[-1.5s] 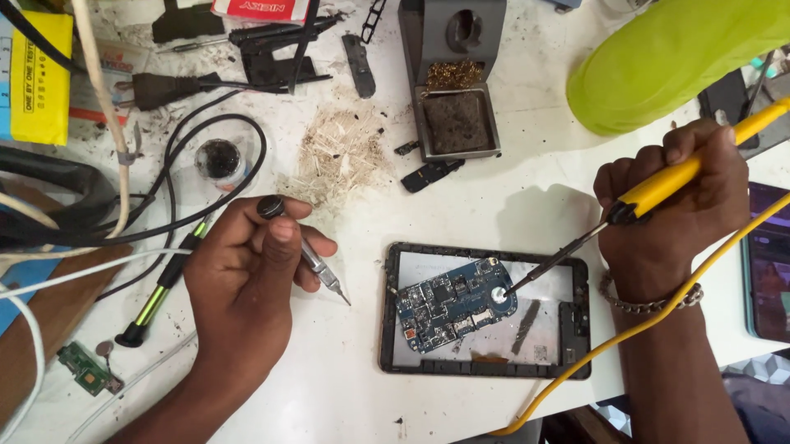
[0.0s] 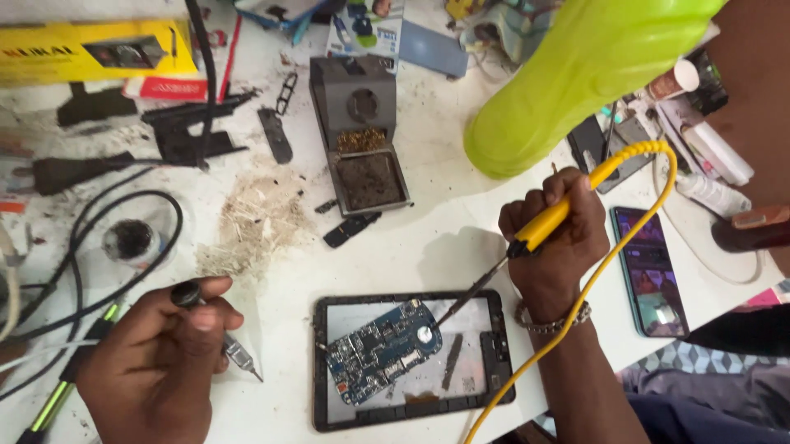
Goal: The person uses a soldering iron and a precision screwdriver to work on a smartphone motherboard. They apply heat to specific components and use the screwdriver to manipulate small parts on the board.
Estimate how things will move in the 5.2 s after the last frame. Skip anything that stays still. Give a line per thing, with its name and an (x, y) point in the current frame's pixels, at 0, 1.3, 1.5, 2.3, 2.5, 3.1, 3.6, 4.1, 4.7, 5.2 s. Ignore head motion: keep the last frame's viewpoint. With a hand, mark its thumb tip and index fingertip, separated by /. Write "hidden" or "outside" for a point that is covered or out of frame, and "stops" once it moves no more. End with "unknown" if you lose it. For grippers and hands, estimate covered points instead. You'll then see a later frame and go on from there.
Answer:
silver precision screwdriver: (222, 337) (223, 334) (215, 306) (209, 294) (202, 279) (213, 288) (216, 288) (215, 289) (301, 292) (301, 292)
left hand: (214, 306)/(218, 293) (164, 297)/(164, 291) (162, 301)/(148, 286) (160, 295)/(141, 281) (167, 296)/(147, 280) (182, 292)/(172, 279) (187, 290)/(177, 278) (183, 294)/(174, 282) (334, 393)/(307, 327) (365, 441)/(332, 335)
right hand: (590, 178)/(554, 200) (584, 181)/(562, 198) (584, 181)/(564, 198) (587, 185)/(563, 202) (585, 183)/(559, 208) (574, 186)/(553, 210) (573, 190)/(561, 205) (578, 186)/(560, 200) (576, 186)/(560, 194) (588, 184)/(570, 192)

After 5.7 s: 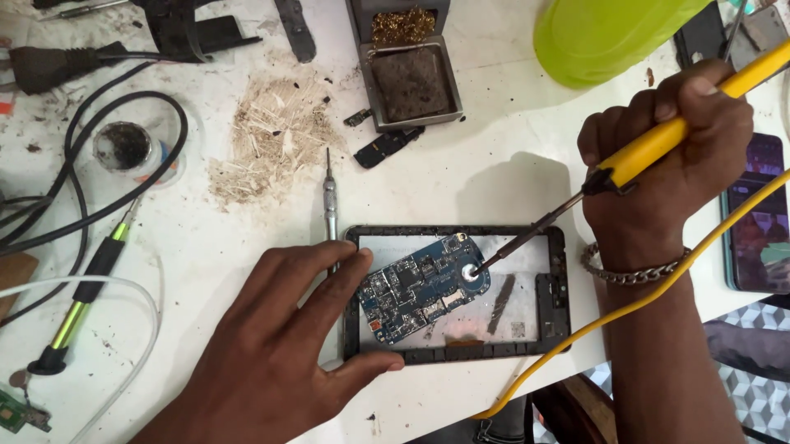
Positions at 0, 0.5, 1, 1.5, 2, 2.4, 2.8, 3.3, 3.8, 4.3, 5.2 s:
silver precision screwdriver: (331, 213) (331, 213) (331, 213) (314, 214) (290, 224) (285, 220) (281, 222) (277, 225) (278, 232) stops
left hand: (397, 373)/(361, 257) (383, 343)/(355, 254) (373, 326)/(353, 247) (319, 290)/(339, 234) (294, 272)/(298, 234) (286, 269)/(290, 226) (285, 274)/(291, 229) (287, 267)/(289, 227) (287, 268)/(284, 227) (297, 266)/(295, 230) (299, 263)/(298, 233)
right hand: (703, 96)/(671, 125) (705, 98)/(671, 125) (701, 101)/(663, 130) (705, 98)/(665, 128) (701, 97)/(664, 126) (688, 108)/(664, 137) (688, 105)/(665, 128) (695, 101)/(663, 135) stops

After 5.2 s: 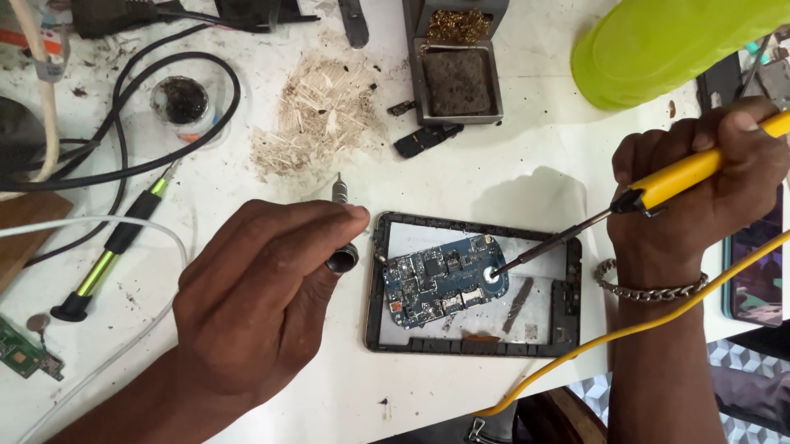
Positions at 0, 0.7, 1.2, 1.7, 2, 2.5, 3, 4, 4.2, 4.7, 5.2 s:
yellow soldering iron: (676, 178) (680, 174) (687, 178) (687, 183) (692, 179) (695, 177) (688, 179) (690, 185) (693, 183) (694, 173) (659, 202)
silver precision screwdriver: (341, 205) (358, 220) (360, 221) (357, 218) (353, 220) (363, 310) (361, 297) (358, 272) (360, 272) (356, 286) (363, 262)
left hand: (344, 242)/(356, 209) (377, 289)/(398, 251) (373, 293)/(398, 260) (368, 296)/(391, 253) (362, 296)/(386, 251) (385, 300)/(373, 249) (340, 268)/(330, 242) (354, 267)/(335, 244) (356, 270)/(337, 248) (371, 292)/(338, 277) (353, 275)/(333, 269)
right hand: (741, 129)/(706, 149) (744, 128)/(699, 159) (756, 127)/(704, 161) (760, 131)/(702, 166) (778, 131)/(707, 168) outside/(705, 165) outside/(705, 167) (778, 140)/(708, 172) (781, 142)/(710, 168) outside/(713, 160) (748, 256)/(706, 189)

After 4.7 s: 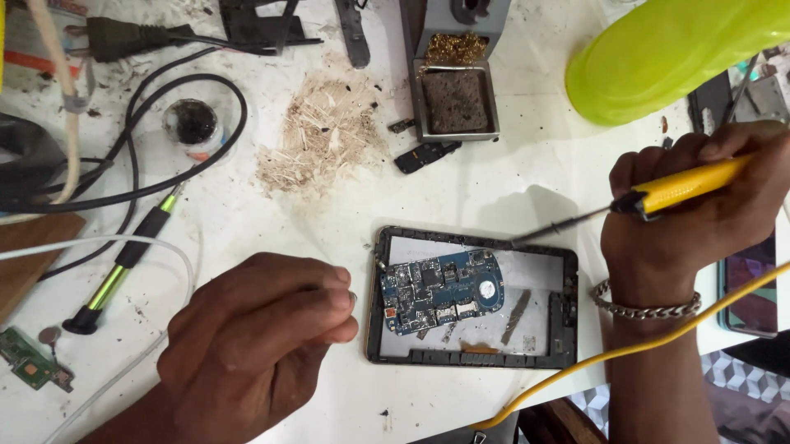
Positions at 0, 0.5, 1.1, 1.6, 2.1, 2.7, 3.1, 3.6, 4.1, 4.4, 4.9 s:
yellow soldering iron: (683, 187) (648, 216) (634, 204) (622, 197) (615, 189) (604, 187) (604, 184) (599, 187) (620, 185) (660, 173) (626, 168)
silver precision screwdriver: (352, 300) (359, 276) (360, 265) (364, 270) (373, 272) (362, 271) (400, 157) (422, 122) (429, 111) (435, 114) (436, 119)
left hand: (366, 305)/(334, 291) (350, 288)/(329, 284) (365, 289)/(346, 281) (369, 296)/(352, 280) (377, 295)/(368, 278) (377, 293)/(340, 287) (397, 177)/(379, 157) (422, 131)/(405, 113) (434, 115)/(415, 109) (430, 121)/(419, 116) (437, 129)/(423, 120)
right hand: outside/(701, 175) (734, 269)/(694, 203) (683, 259)/(675, 200) (660, 247)/(658, 195) (647, 236)/(651, 193) (632, 230)/(643, 192) (619, 221)/(633, 187) (615, 225)/(628, 193) (657, 233)/(656, 188) (706, 222)/(694, 174) (655, 205)/(655, 172)

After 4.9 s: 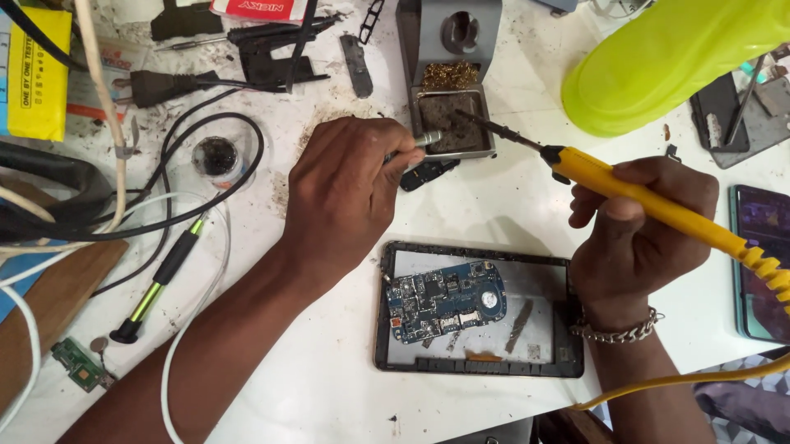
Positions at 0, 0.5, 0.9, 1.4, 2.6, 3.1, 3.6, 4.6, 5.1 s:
yellow soldering iron: (599, 178) (589, 181) (615, 182) (602, 185) (643, 201) (637, 205) (670, 206) (611, 202) (576, 191)
silver precision screwdriver: (417, 143) (419, 140) (420, 138) (419, 139) (399, 140) (389, 128) (373, 122) (385, 117) (387, 118)
left hand: (421, 151)/(403, 145) (416, 147)/(406, 147) (410, 147)/(407, 141) (411, 150)/(406, 142) (406, 141)/(387, 126) (403, 133)/(393, 85) (382, 120)/(355, 92) (387, 124)/(372, 108) (393, 124)/(378, 116)
right hand: (621, 211)/(631, 180) (610, 206)/(629, 186) (663, 208)/(658, 180) (626, 206)/(634, 180) (709, 248)/(679, 196) (701, 246)/(676, 202) (734, 260)/(664, 204) (644, 240)/(656, 195) (596, 240)/(617, 196)

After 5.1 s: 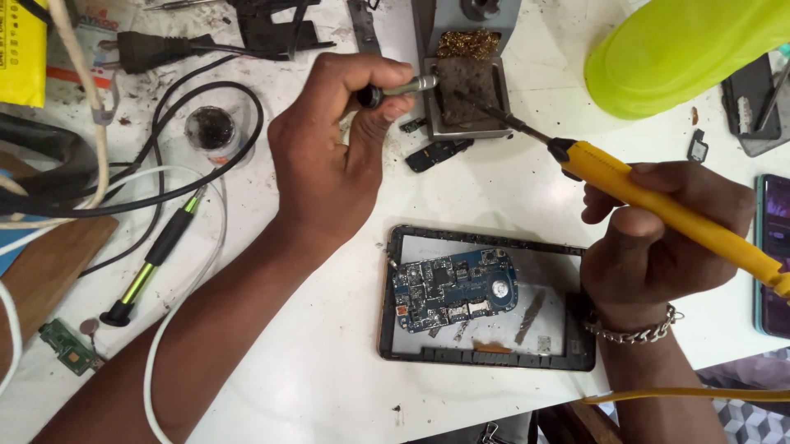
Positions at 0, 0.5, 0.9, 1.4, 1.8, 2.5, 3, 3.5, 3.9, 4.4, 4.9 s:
yellow soldering iron: (610, 176) (629, 177) (677, 171) (642, 172) (640, 168) (707, 169) (714, 180) (675, 177) (677, 171) (673, 180) (663, 174)
silver precision screwdriver: (400, 89) (395, 95) (439, 95) (431, 88) (435, 84) (436, 88) (437, 97) (467, 127) (464, 116) (452, 123) (451, 123)
left hand: (407, 96)/(390, 86) (399, 104)/(388, 86) (446, 135)/(442, 115) (424, 113)/(422, 97) (421, 119)/(430, 102) (424, 119)/(433, 104) (425, 118)/(425, 105) (425, 157)/(454, 142) (419, 146)/(446, 137) (401, 139)/(434, 138) (404, 136)/(429, 141)
right hand: (631, 232)/(654, 182) (643, 220)/(676, 177) (711, 230)/(706, 176) (670, 220)/(687, 172) (667, 214)/(685, 166) (770, 233)/(728, 172) outside/(740, 176) (731, 222)/(721, 170) (720, 220)/(717, 174) (710, 233)/(722, 181) (689, 223)/(700, 178)

